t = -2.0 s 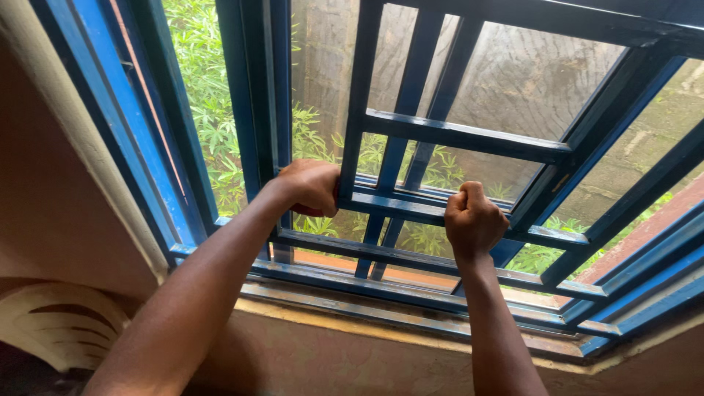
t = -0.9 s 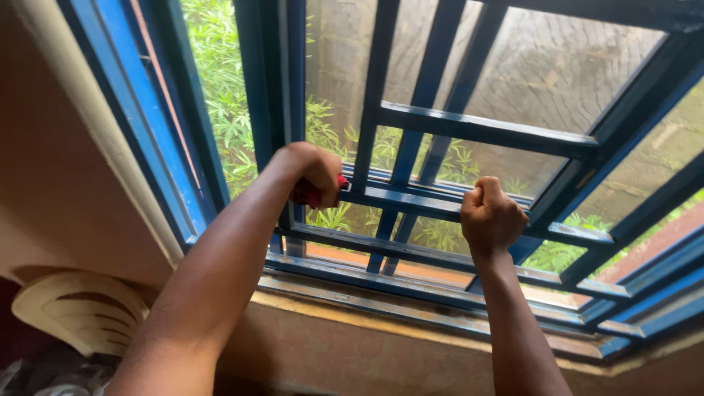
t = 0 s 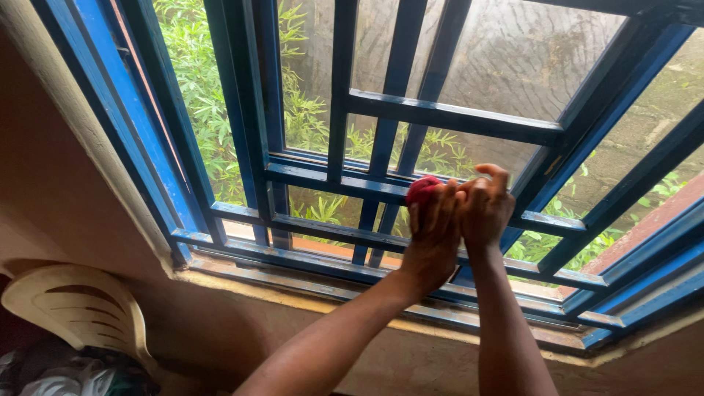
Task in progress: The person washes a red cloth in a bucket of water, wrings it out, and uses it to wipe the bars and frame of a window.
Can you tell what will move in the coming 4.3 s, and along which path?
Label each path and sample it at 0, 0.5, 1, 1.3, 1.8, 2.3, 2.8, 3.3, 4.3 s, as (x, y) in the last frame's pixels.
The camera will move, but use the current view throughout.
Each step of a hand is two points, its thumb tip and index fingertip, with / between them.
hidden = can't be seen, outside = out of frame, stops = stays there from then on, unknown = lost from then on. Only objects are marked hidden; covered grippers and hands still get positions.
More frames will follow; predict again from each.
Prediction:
red cloth with white lettering: (425, 194) (365, 176) (386, 196) (410, 186) (349, 178) (414, 204) (461, 196) (407, 188) (533, 224)
left hand: (451, 232)/(462, 194) (406, 180)/(399, 188) (382, 187)/(384, 187) (450, 195)/(446, 204) (385, 195)/(386, 187) (383, 195)/(403, 174) (388, 205)/(378, 193) (388, 201)/(377, 204) (387, 205)/(376, 200)
right hand: (462, 176)/(464, 184) (473, 176)/(460, 170) (472, 187)/(460, 188) (468, 189)/(466, 203) (461, 197)/(459, 207) (441, 178)/(448, 176) (465, 191)/(461, 204) (408, 182)/(415, 191) (528, 237)/(521, 218)

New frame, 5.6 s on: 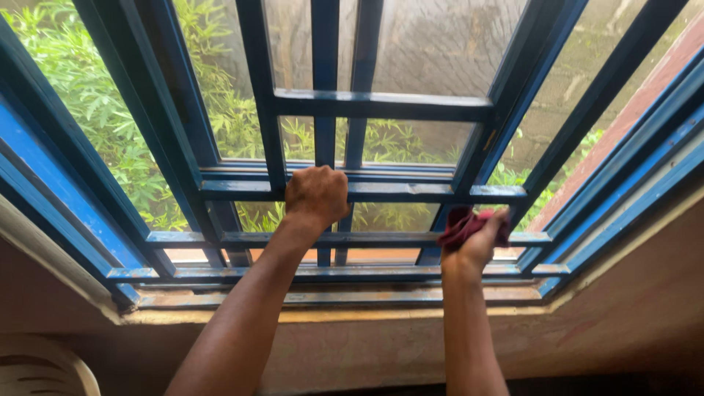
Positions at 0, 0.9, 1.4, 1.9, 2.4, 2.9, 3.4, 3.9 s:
red cloth with white lettering: (468, 225) (483, 212) (482, 214) (486, 220) (638, 37) (601, 110) (633, 43) (593, 77)
left hand: (334, 189)/(328, 196) (331, 189)/(329, 197) (332, 190)/(331, 197) (331, 188)/(327, 199) (339, 198)/(326, 195) stops
right hand: (506, 213)/(488, 204) (513, 198)/(513, 189) (522, 198)/(498, 186) (512, 186)/(498, 194) outside (579, 124)/(627, 109) outside/(635, 14) (642, 48)/(590, 59)

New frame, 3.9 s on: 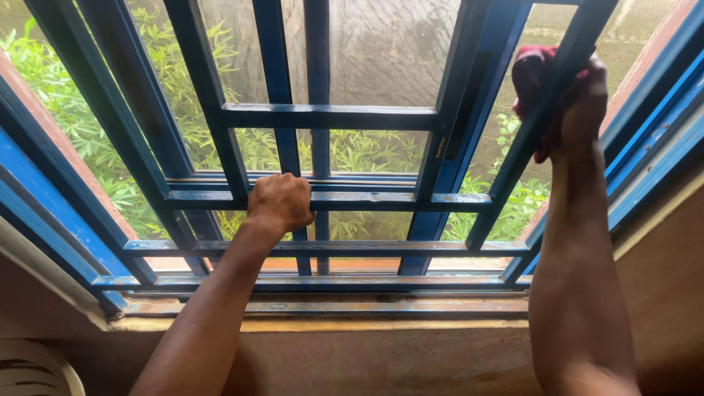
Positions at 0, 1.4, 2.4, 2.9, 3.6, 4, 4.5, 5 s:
red cloth with white lettering: (546, 86) (362, 224) outside outside outside outside outside outside
left hand: (307, 210)/(295, 207) (302, 208)/(302, 210) outside outside outside outside outside outside
right hand: (589, 56)/(541, 68) (383, 209)/(395, 199) outside outside outside outside outside outside

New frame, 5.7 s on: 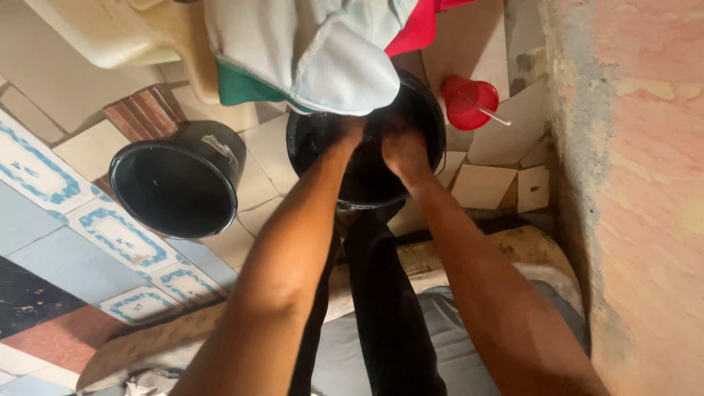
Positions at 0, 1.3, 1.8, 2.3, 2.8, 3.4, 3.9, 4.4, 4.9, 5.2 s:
red cloth with white lettering: hidden (369, 148) hidden hidden hidden (372, 164) (391, 175) (389, 186) (400, 189) (403, 193)
left hand: (364, 114)/(356, 104) (383, 117)/(378, 126) (375, 102)/(362, 107) (370, 106)/(365, 113) (386, 143)/(368, 129) (380, 102)/(361, 120) (323, 118)/(345, 140) (379, 158)/(324, 122) (383, 171)/(366, 127) (390, 169)/(354, 123)
right hand: (386, 139)/(387, 131) (352, 156)/(353, 149) (347, 163)/(343, 162) (342, 154)/(348, 155) (342, 165)/(363, 160) (356, 187)/(393, 165) (402, 179)/(402, 165) (437, 206)/(400, 168) (412, 246)/(407, 198) (388, 242)/(394, 212)

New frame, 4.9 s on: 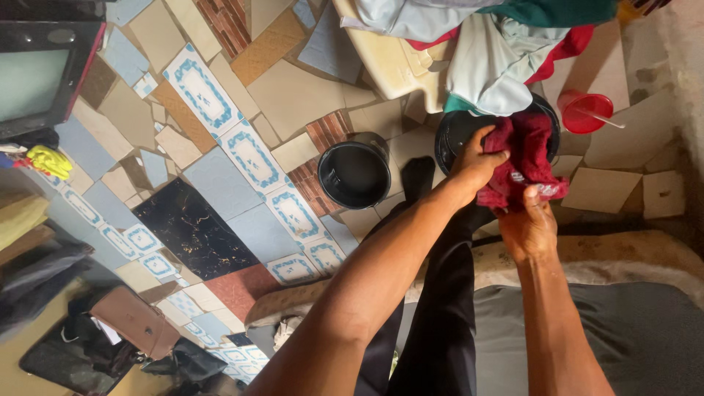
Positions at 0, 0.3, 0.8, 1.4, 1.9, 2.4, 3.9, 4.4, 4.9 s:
red cloth with white lettering: (521, 163) (523, 167) (539, 178) (527, 156) (536, 187) (561, 278) hidden hidden hidden
left hand: (508, 154)/(496, 127) (514, 151)/(488, 125) (532, 179)/(531, 133) (501, 187)/(514, 143) (502, 184)/(518, 175) (567, 267)/(583, 240) unknown
right hand: (530, 187)/(527, 165) (511, 196)/(515, 180) (533, 205)/(540, 177) (547, 180)/(544, 169) (536, 207)/(546, 195) (623, 296)/(591, 245) unknown

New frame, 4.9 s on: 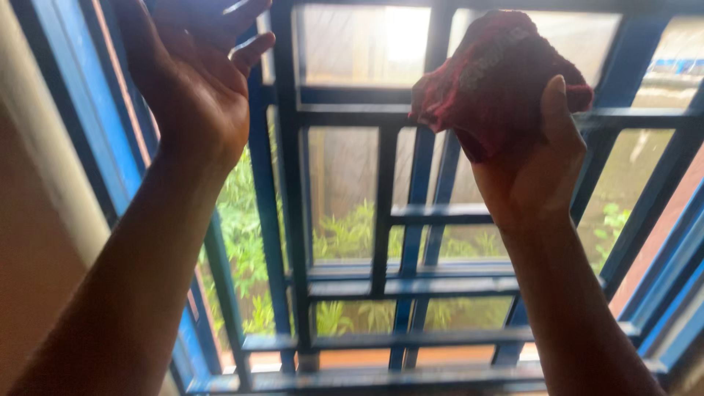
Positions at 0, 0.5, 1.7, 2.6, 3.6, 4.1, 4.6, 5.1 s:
red cloth with white lettering: (498, 86) outside outside outside outside outside outside outside
left hand: (126, 25)/outside outside outside outside outside outside outside outside
right hand: (563, 83)/(520, 45) outside outside outside outside outside outside outside

